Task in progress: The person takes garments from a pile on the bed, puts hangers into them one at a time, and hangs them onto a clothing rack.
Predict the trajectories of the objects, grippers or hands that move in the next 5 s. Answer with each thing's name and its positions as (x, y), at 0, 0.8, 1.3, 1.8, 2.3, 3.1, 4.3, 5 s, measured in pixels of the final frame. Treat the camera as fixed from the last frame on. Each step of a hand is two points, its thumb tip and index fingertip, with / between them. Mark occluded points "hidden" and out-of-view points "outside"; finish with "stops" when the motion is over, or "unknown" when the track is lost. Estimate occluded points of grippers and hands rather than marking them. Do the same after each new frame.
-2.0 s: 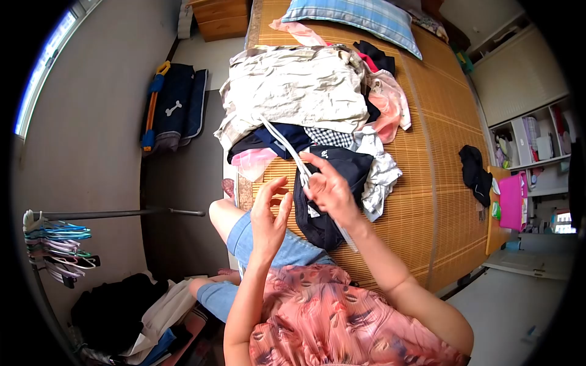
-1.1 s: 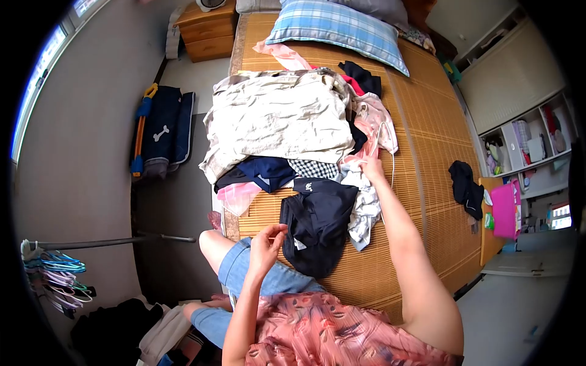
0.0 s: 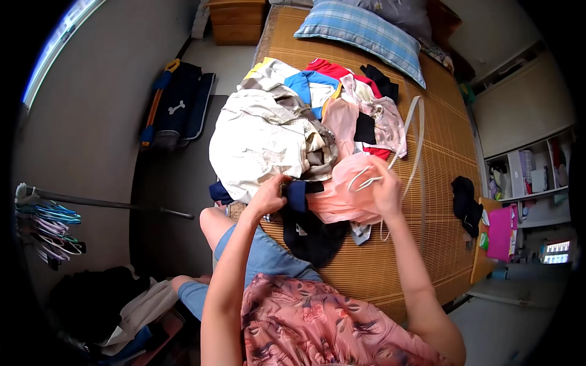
white wire hanger: (401, 167) (471, 186) (479, 223) (458, 136) (375, 173) (366, 225) (371, 235) (383, 205)
sheer peach jacket: (351, 188) (405, 162) (439, 193) (327, 184) (280, 190) (303, 194) (229, 198) (345, 186)
cream garment: (261, 146) (256, 90) (324, 106) stops
brown and cream plaid shirt: (316, 146) (293, 83) (262, 139) stops
navy garment: (296, 194) (301, 135) (341, 151) stops
black and white gingham garment: hidden (267, 162) (373, 145) stops
left hand: (286, 199)/(290, 180) (255, 93)/(255, 87) (391, 199)/(406, 159) (225, 178)/(232, 186) (255, 221)/(245, 203) (342, 240)/(345, 211) (147, 95)/(122, 72) (289, 197)/(292, 173)
right hand: (377, 178)/(372, 157) (466, 191)/(457, 185) (481, 219)/(479, 207) (435, 117)/(442, 111) (349, 172)/(356, 153) (347, 215)/(347, 213) (344, 222)/(333, 207) (362, 211)/(373, 192)

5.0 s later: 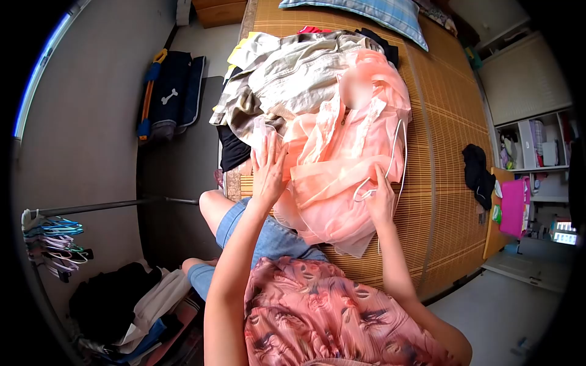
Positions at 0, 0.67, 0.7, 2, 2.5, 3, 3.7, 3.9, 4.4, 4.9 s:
white wire hanger: (388, 178) (420, 175) (418, 178) (296, 157) (370, 73) (320, 122) (333, 65) (316, 77) (269, 137) (234, 129)
sheer peach jacket: (343, 160) (341, 163) (341, 163) (272, 192) (280, 151) (282, 169) (249, 177) (236, 196) (246, 199) (234, 203)
left hand: (285, 176)/(286, 150) (308, 165)/(301, 154) (311, 169)/(306, 161) (236, 149)/(238, 153) (217, 90)/(220, 74) (230, 160)/(207, 157) (202, 237)/(204, 233) (207, 273)/(205, 263) (204, 214)/(200, 214) (214, 205)/(205, 198)
right hand: (365, 186)/(376, 164) (411, 166)/(407, 159) (411, 165)/(407, 158) (293, 178)/(290, 173) (361, 87)/(356, 66) (319, 132)/(304, 116) (292, 40)/(301, 51) (280, 69)/(283, 55) (259, 164)/(260, 150) (232, 130)/(235, 129)

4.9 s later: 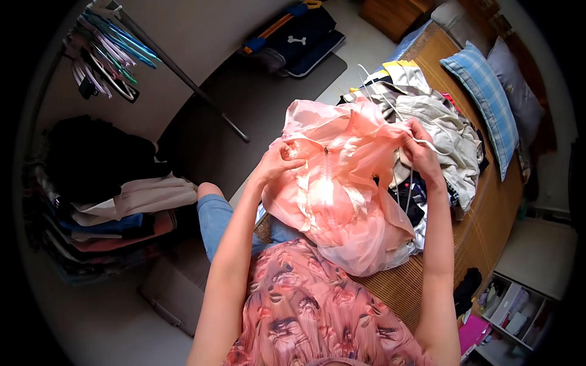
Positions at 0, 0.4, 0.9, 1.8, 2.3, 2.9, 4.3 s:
white wire hanger: (401, 133) (463, 96) (555, 90) (421, 238) (395, 187) (420, 183) (381, 187)
sheer peach jacket: (334, 178) (385, 182) (402, 42) (346, 186) (343, 188) (345, 172) (330, 172)
left hand: (303, 163)/(294, 149) (354, 142)/(349, 126) unknown
right hand: (400, 132)/(400, 133) (498, 146)/(492, 151) (543, 59)/(535, 45) (408, 228)/(407, 224) (390, 202)/(393, 192) (416, 190)/(416, 177) (364, 190)/(364, 189)

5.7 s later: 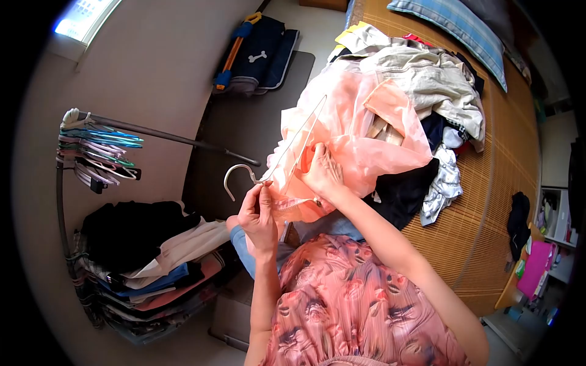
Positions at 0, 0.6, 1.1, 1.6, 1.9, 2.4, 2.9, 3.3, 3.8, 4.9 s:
white wire hanger: (277, 167) (163, 206) (133, 248) (159, 253) (171, 216) (160, 218) (143, 210) (152, 189) (230, 214) (203, 175)
sheer peach jacket: (343, 142) (215, 197) (153, 226) (160, 225) (172, 215) (187, 216) (179, 216) (181, 208) (199, 220) (219, 231)
left hand: (263, 188)/(267, 181) (158, 221)/(159, 213) (135, 257)/(133, 252) (163, 259)/(155, 250) (171, 225)/(169, 218) (159, 227)/(159, 221) (147, 217)/(147, 213) (138, 214)/(132, 209) (210, 234)/(212, 221) (157, 227)/(169, 231)
right hand: (299, 167)/(316, 148) (210, 110)/(215, 114) (158, 114)/(168, 125) (153, 125)/(164, 135) (126, 161)/(141, 166) (173, 161)/(188, 152) (167, 161)/(165, 154) (192, 148)/(186, 149) (230, 168)/(223, 170) (235, 146)/(230, 149)

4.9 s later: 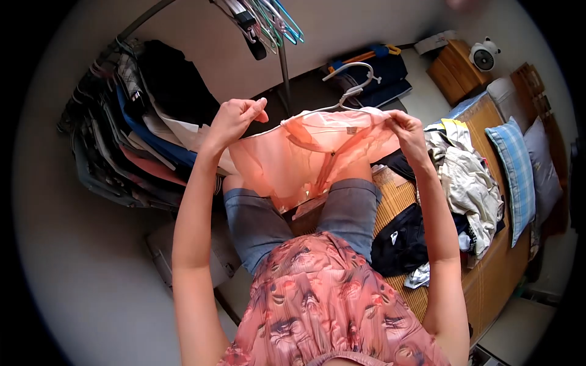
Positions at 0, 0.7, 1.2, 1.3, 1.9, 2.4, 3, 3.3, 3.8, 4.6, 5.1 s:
white wire hanger: (339, 110) (297, 77) (296, 65) (291, 65) (277, 66) (280, 67) (288, 71) (303, 62) (261, 76) (181, 20) (152, 49)
sheer peach jacket: (311, 156) (294, 125) (285, 119) (283, 119) (292, 116) (294, 114) (292, 114) (294, 116) (259, 113) (185, 67) (167, 64)
left hand: (265, 101)/(260, 116) (273, 93)/(265, 69) (275, 72)/(278, 67) (273, 76)/(276, 67) (263, 71)/(264, 66) (265, 73)/(265, 68) (270, 75)/(272, 71) (262, 86)/(261, 67) (245, 108)/(228, 95) (204, 71)/(198, 64) (180, 92)/(173, 84)
right hand: (385, 118)/(378, 117) (356, 79)/(350, 78) (338, 80)/(332, 75) (333, 77)/(335, 78) (364, 68)/(360, 65) (359, 75)/(355, 71) (346, 70)/(345, 68) (368, 80)/(370, 84) (319, 112)/(314, 113) (205, 40)/(207, 38) (172, 73)/(174, 66)

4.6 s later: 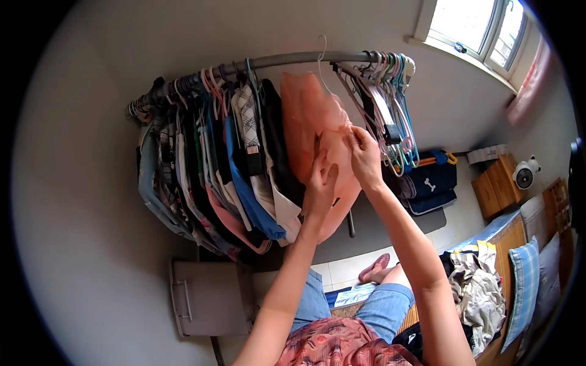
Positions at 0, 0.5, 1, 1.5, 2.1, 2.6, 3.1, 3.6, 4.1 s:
white wire hanger: (326, 91) (282, 101) (276, 114) (276, 114) hidden hidden hidden hidden hidden
sheer peach jacket: (320, 151) (305, 138) (322, 151) (271, 167) stops
cream garment: (479, 293) (479, 293) (479, 293) (479, 293) (479, 293) (479, 293) (479, 293) (478, 307) (460, 330)
brown and cream plaid shirt: (457, 286) (457, 286) (457, 286) (457, 286) (457, 286) (457, 286) (457, 286) (457, 286) (486, 280)
left hand: (336, 165)/(326, 149) (307, 175)/(298, 159) (317, 189)/(304, 171) (283, 166)/(285, 153) (367, 223)/(368, 217) (423, 299)/(427, 297) (426, 310)/(429, 308) (429, 293)/(436, 283) (448, 323)/(455, 307)
right hand: (347, 132)/(346, 128) (298, 145)/(300, 136) (288, 186)/(289, 172) (325, 213)/(325, 206) (365, 234)/(366, 232) (435, 301)/(436, 299) (451, 302)/(473, 298) (453, 313)/(457, 308) (444, 344)/(443, 340)

